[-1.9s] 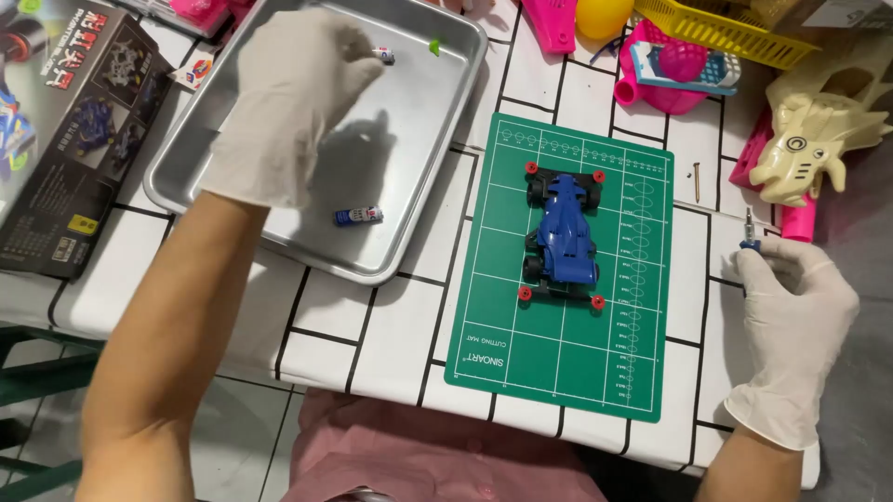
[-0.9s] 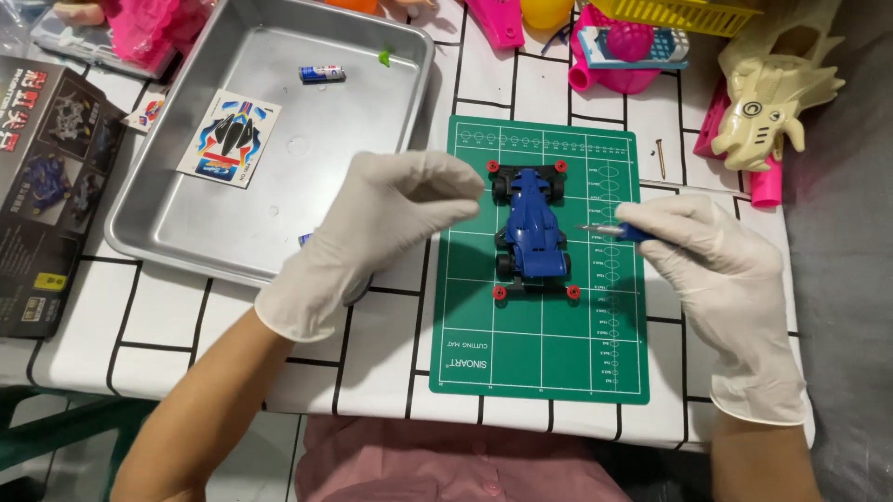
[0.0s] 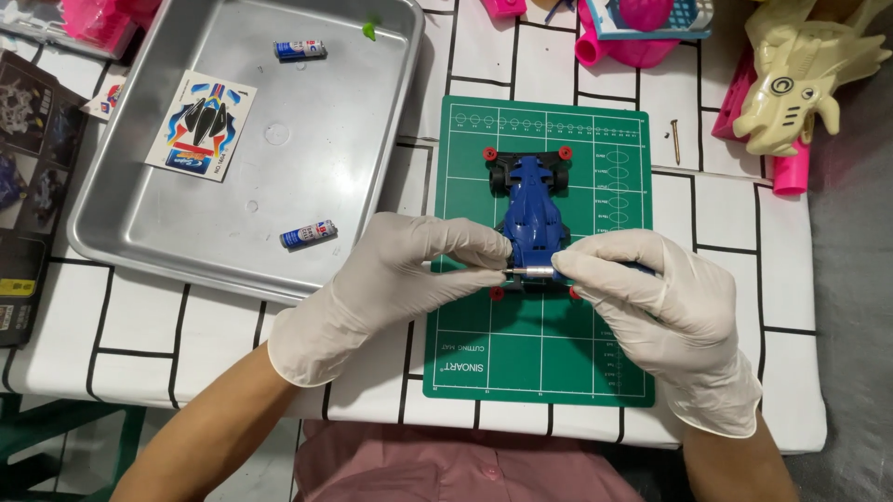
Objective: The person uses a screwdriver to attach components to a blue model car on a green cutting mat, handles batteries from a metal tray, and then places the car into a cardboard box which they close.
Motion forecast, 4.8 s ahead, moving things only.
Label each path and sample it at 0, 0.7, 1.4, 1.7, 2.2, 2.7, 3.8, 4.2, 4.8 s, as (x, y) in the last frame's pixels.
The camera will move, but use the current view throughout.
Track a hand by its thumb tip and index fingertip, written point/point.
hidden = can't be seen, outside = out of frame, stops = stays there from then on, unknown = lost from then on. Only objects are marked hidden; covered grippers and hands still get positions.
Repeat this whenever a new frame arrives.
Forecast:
blue-handled screwdriver: (572, 272) (558, 273) (552, 296) (551, 293) (551, 280) (549, 293) (532, 294) (528, 295) (521, 296)
left hand: (499, 287)/(502, 248) (500, 263)/(505, 248) (510, 309)/(519, 267) (504, 315)/(515, 260) (488, 302)/(511, 275) (505, 318)/(508, 300) (501, 315)/(501, 277) (502, 310)/(503, 282) (503, 302)/(503, 286)
right hand: (577, 271)/(562, 259) (567, 277)/(552, 262) (541, 307)/(566, 266) (543, 303)/(570, 261) (539, 295)/(567, 235) (535, 303)/(562, 261) (521, 299)/(540, 268) (516, 301)/(532, 271) (513, 299)/(522, 273)

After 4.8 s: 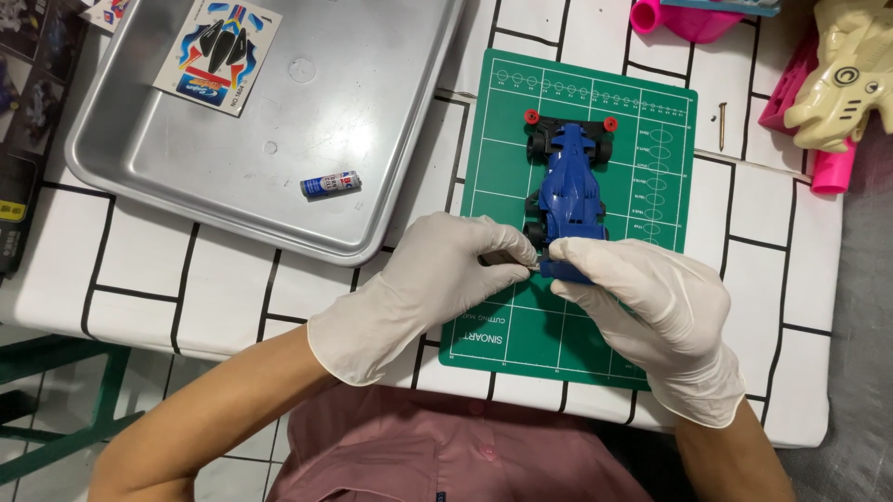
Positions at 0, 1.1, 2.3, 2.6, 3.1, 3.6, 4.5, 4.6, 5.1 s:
blue-handled screwdriver: (562, 271) (550, 269) (552, 273) (580, 270) (673, 215) (687, 197) (671, 194) (665, 195) (652, 222)
left hand: (528, 277)/(530, 260) (524, 274)/(533, 258) (524, 273)/(534, 263) (524, 272)/(536, 257) (356, 51)/(360, 23) outside (549, 208)/(557, 189) (547, 219)/(554, 199) (538, 189)/(548, 177)
right hand: (549, 273)/(570, 246) (562, 273)/(564, 256) (572, 270)/(563, 255) (574, 273)/(608, 236) (687, 214)/(728, 173) (702, 197)/(732, 161) (694, 195)/(725, 152) (691, 200)/(717, 156) (674, 234)/(702, 194)

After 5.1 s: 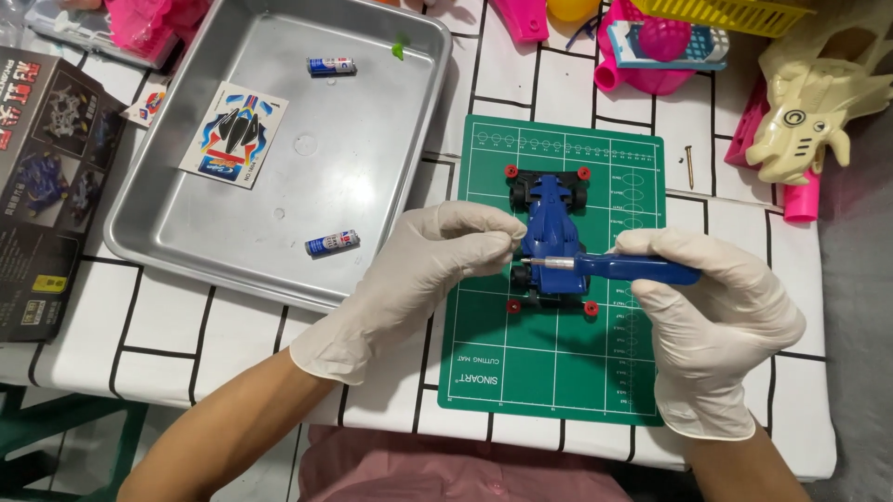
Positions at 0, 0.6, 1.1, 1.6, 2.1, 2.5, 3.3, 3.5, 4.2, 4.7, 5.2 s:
blue-handled screwdriver: (614, 266) (614, 279) (597, 278) (596, 284) (618, 270) (574, 150) (540, 148) (539, 148) (537, 150) (532, 150) (524, 147)
left hand: (507, 244)/(518, 230) (516, 255)/(529, 251) (514, 252)/(527, 249) (524, 260)/(533, 265) (510, 246)/(528, 219) (469, 179)/(469, 153) (477, 163)/(496, 148) (479, 163)/(496, 147) (482, 166)/(500, 149) (486, 164)/(518, 156) (482, 165)/(509, 158)
right hand: (633, 277)/(656, 240) (634, 288)/(656, 264) (611, 295)/(642, 269) (586, 287)/(618, 257) (630, 287)/(697, 222) (578, 154)/(605, 94) (543, 149)/(548, 102) (542, 149)/(545, 103) (540, 153)/(542, 107) (554, 148)/(538, 100) (533, 134)/(524, 100)

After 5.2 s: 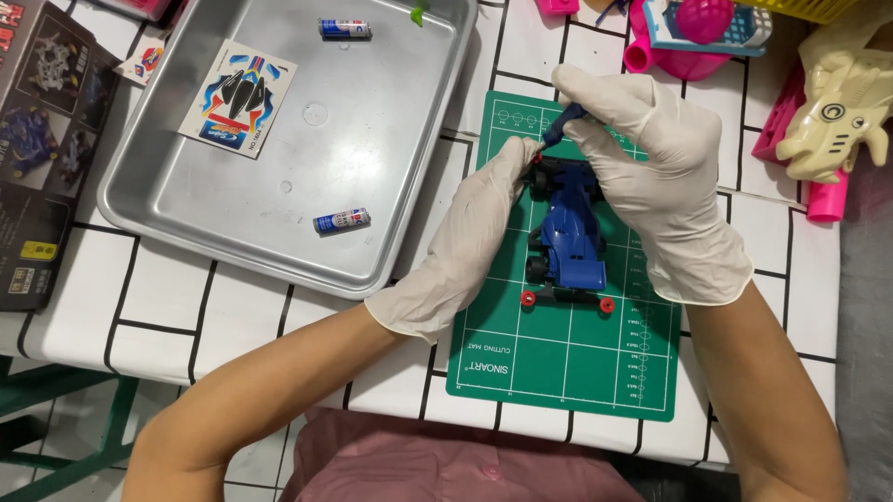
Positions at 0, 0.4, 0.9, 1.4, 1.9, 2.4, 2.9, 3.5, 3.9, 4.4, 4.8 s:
blue-handled screwdriver: (561, 127) (560, 127) (562, 129) (565, 130) (573, 128) (706, 137) (752, 149) (748, 150) (723, 159) (705, 188) (714, 228)
blue and silver AA battery: (343, 29) (343, 29) (343, 29) (343, 29) (343, 29) (348, 35) (352, 41) (316, 174) (307, 205) outside outside
blue and silver AA battery: (342, 220) (342, 220) (342, 220) (342, 220) (342, 220) (342, 220) (342, 220) (342, 220) (342, 220) (350, 207) (361, 191)
left hand: (514, 144)/(536, 139) (514, 145)/(535, 139) (515, 143)/(534, 138) (516, 143)/(537, 138) (516, 146)/(536, 137) outside outside (345, 29)/(350, 30) (365, 26)/(368, 22) (549, 166)/(550, 150) (592, 217)/(593, 212)
right hand: (570, 113)/(568, 75) (571, 116)/(567, 76) (562, 122)/(571, 77) (562, 121)/(569, 81) (555, 139)/(576, 81) (707, 119)/(759, 75) (761, 131)/(810, 97) (755, 141)/(809, 100) (728, 156)/(776, 106) (721, 187)/(766, 134) (742, 243)/(776, 193)

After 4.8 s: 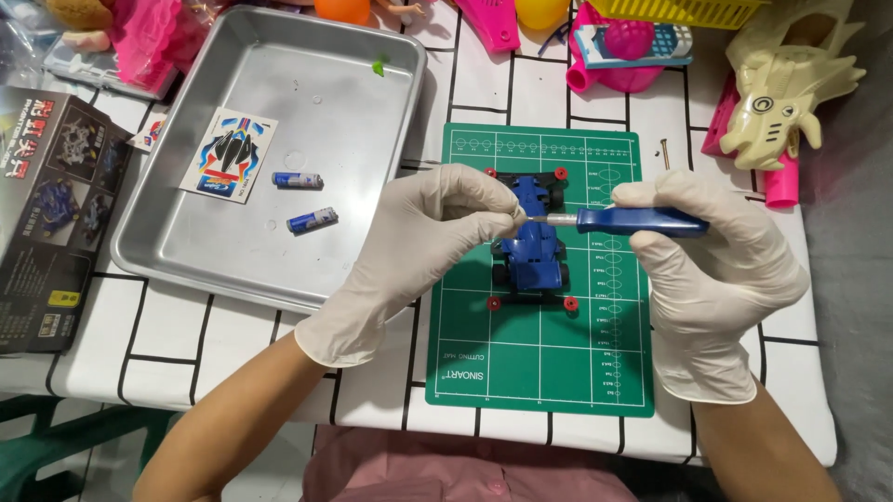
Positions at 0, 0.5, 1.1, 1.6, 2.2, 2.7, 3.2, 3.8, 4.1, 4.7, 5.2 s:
blue-handled screwdriver: (614, 220) (605, 227) (609, 207) (597, 217) (612, 217) (608, 221) (610, 227) (609, 230) (609, 232) (611, 230) (603, 236)
blue and silver AA battery: (311, 220) (301, 183) (279, 115) (257, 50) stops
left hand: (513, 223)/(512, 218) (516, 229)/(510, 216) (518, 224)/(510, 207) (510, 218)/(503, 199) (516, 234)/(504, 194) (517, 228)/(500, 200) (515, 236)/(506, 207) (514, 232)/(500, 184) (513, 233)/(498, 184) stops
right hand: (635, 230)/(662, 184) (617, 238)/(639, 196) (631, 203)/(650, 169) (612, 228)/(642, 193) (633, 233)/(677, 180) (627, 236)/(664, 188) (628, 236)/(669, 185) (624, 242)/(663, 197) (625, 247)/(669, 197) (628, 246)/(672, 197) (608, 242)/(657, 190)

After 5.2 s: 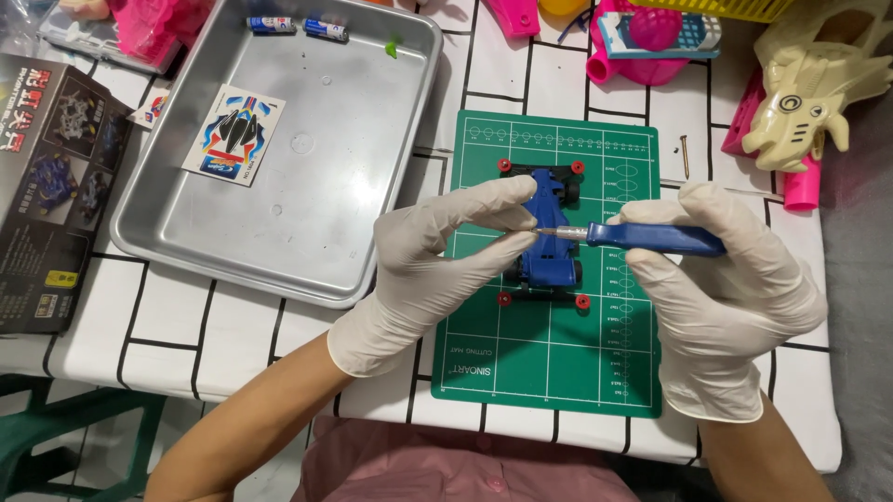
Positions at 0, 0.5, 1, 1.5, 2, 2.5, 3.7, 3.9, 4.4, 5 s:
blue-handled screwdriver: (628, 237) (620, 237) (617, 237) (642, 134) (620, 141) (614, 141) (596, 143) (597, 145) stops
left hand: (539, 236)/(517, 182) (540, 235)/(522, 189) (539, 239)/(525, 191) (561, 271)/(560, 223) (561, 280)/(552, 229) stops
right hand: (632, 243)/(690, 191) (613, 249)/(692, 187) (621, 247)/(696, 179) (644, 134)/(685, 75) (619, 143)/(647, 88) (619, 143)/(637, 91) (594, 133)/(608, 99) (607, 124)/(599, 112) (621, 128)/(605, 101) (602, 139)/(606, 111)

